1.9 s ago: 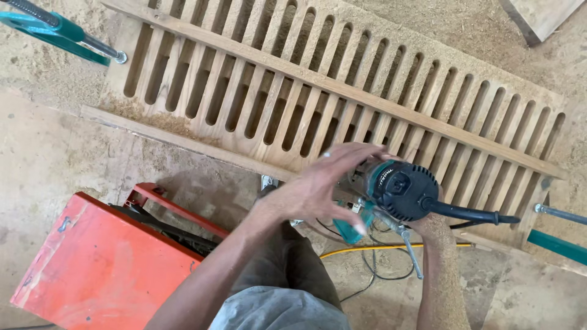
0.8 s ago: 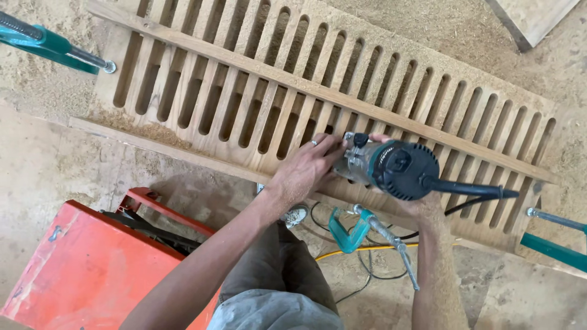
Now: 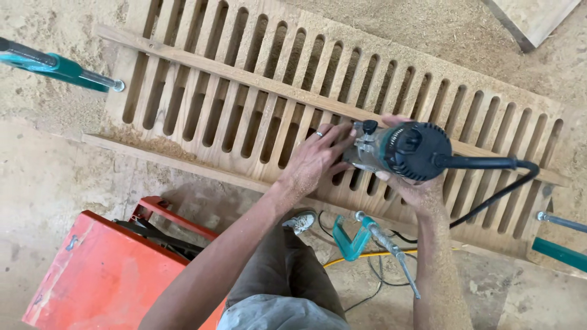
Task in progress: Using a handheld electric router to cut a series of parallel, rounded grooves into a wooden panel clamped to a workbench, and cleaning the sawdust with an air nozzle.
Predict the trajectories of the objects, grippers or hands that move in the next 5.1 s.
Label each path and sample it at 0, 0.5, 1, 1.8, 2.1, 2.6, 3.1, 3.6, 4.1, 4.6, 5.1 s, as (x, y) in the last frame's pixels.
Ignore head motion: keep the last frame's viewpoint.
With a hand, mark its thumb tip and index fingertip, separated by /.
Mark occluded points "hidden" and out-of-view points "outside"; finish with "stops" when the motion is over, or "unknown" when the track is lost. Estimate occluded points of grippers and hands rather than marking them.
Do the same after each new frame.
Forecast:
teal and black corded trim router: (398, 149) (395, 162) (396, 169) (408, 130) (409, 122) (388, 112) (381, 135) (376, 159) (372, 162) (372, 140) (373, 141)
left hand: (350, 167)/(355, 138) (350, 177)/(356, 147) (347, 187)/(354, 159) (356, 176)/(357, 154) (362, 177)/(360, 152) (344, 172)/(340, 150) (333, 182)/(334, 156) (329, 186)/(330, 157) (326, 181)/(330, 153) (331, 164)/(333, 140) (372, 192)/(365, 107)
right hand: (371, 170)/(396, 119) (365, 158)/(384, 139) (358, 162)/(380, 144) (376, 119)/(407, 101) (376, 108)/(408, 96) (357, 101)/(381, 96) (346, 123)/(374, 111) (342, 156)/(351, 146) (335, 149)/(357, 131) (337, 134)/(367, 106) (349, 136)/(379, 98)

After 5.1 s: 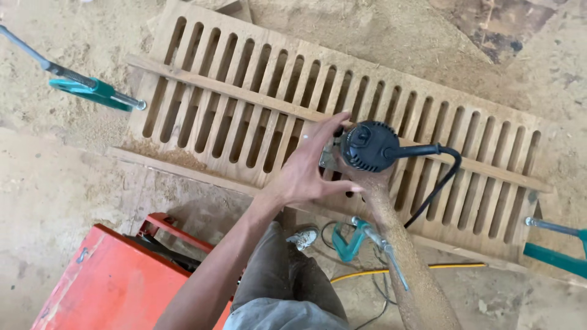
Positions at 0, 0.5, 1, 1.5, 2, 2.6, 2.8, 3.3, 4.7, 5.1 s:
teal and black corded trim router: (361, 148) (373, 148) (370, 149) (373, 150) (363, 177) (358, 196) (357, 201) (348, 198) (365, 154) (364, 165)
left hand: (360, 191)/(351, 117) (380, 182)/(383, 120) (379, 181)/(380, 123) (357, 182)/(369, 119) (320, 201)/(332, 143) (307, 217)/(329, 159) (306, 216)/(327, 163) (308, 218)/(324, 164) (325, 171)/(334, 140) (326, 179)/(336, 144)
right hand: (340, 143)/(365, 111) (390, 208)/(395, 172) (317, 249)/(348, 244) (324, 158)/(371, 156) (332, 165)/(365, 154) (324, 184)/(359, 172) (321, 191)/(356, 178) (317, 179)/(348, 169) (336, 140)/(378, 140) (333, 145)/(369, 139)

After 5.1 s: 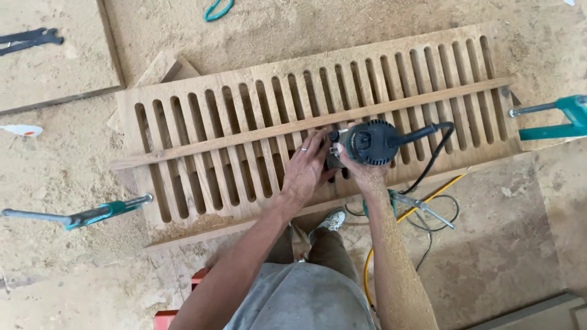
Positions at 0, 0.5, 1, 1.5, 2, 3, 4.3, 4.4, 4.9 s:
teal and black corded trim router: (362, 145) (371, 175) (366, 160) (360, 125) (354, 113) (338, 106) (345, 162) (346, 163) (343, 154)
left hand: (335, 171)/(329, 139) (341, 197)/(334, 151) (342, 185)/(334, 144) (338, 174)/(328, 138) (342, 171)/(331, 138) (333, 163)/(321, 144) (315, 190)/(311, 157) (316, 189)/(311, 157) (314, 179)/(309, 149)
right hand: (329, 144)/(356, 123) (340, 173)/(358, 159) (336, 155)/(351, 140) (332, 132)/(346, 120) (327, 118)/(347, 107) (314, 100)/(332, 93) (328, 157)/(336, 146) (316, 160)/(327, 147) (309, 152)/(324, 138)

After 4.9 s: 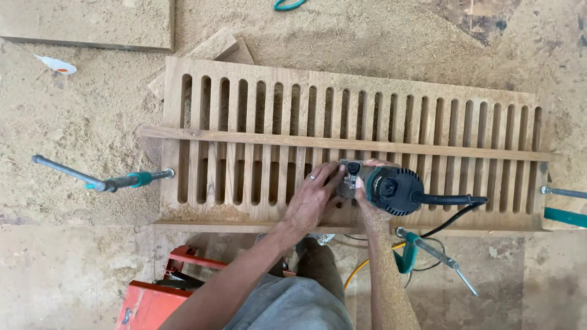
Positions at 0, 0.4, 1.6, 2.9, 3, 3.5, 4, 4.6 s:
teal and black corded trim router: (382, 187) (383, 174) (381, 212) (381, 185) (382, 176) (385, 171) (383, 213) (378, 220)
left hand: (340, 201)/(345, 169) (343, 192)/(344, 161) (341, 242)/(347, 194) (338, 201)/(342, 171) (339, 194)/(343, 166) (342, 188)/(347, 162) (351, 231)/(347, 196) (344, 231)/(341, 199)
right hand: (353, 177)/(373, 168) (355, 165)/(373, 156) (344, 209)/(375, 197) (351, 178)/(380, 166) (353, 172)/(381, 158) (393, 177)/(399, 157) (394, 215)/(393, 191) (352, 214)/(388, 200)

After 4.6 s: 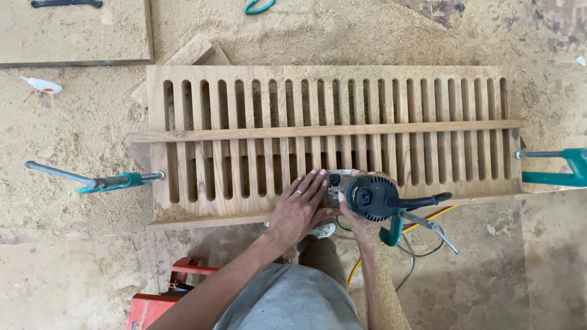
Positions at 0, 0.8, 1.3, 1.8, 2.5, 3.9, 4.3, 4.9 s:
teal and black corded trim router: (362, 194) (365, 150) (366, 176) (365, 145) (365, 133) (344, 125) (347, 160) (344, 177)
left hand: (334, 211)/(327, 181) (329, 172)/(330, 148) (331, 198)/(331, 164) (341, 190)/(334, 152) (346, 185)/(338, 153) (325, 179)/(318, 154) (322, 196)/(315, 163) (314, 197)/(311, 166)
right hand: (337, 191)/(368, 172) (379, 139)/(365, 131) (385, 162)/(373, 160) (387, 142)/(372, 129) (340, 131)/(360, 123) (321, 121)/(340, 112) (355, 164)/(341, 157) (316, 169)/(331, 157)

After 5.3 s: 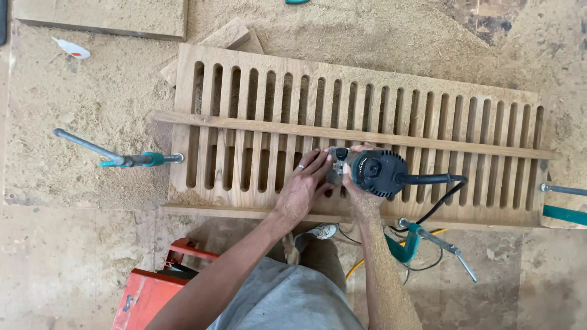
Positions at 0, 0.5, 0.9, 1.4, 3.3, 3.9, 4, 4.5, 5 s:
teal and black corded trim router: (369, 171) (374, 162) (372, 180) (368, 205) (371, 186) (371, 195) (375, 188) (375, 148) (375, 131)
left hand: (334, 187)/(332, 158) (339, 180)/(337, 151) (342, 204)/(335, 166) (324, 227)/(334, 189) (337, 200)/(336, 169) (334, 211)/(337, 174) (334, 209)/(337, 170) (342, 193)/(338, 159) (349, 184)/(342, 158)
right hand: (340, 162)/(358, 151) (342, 158)/(365, 144) (343, 173)/(362, 160) (342, 200)/(367, 188) (353, 187)/(370, 168) (351, 193)/(372, 177) (373, 184)/(375, 170) (346, 147)/(369, 136) (351, 123)/(366, 118)

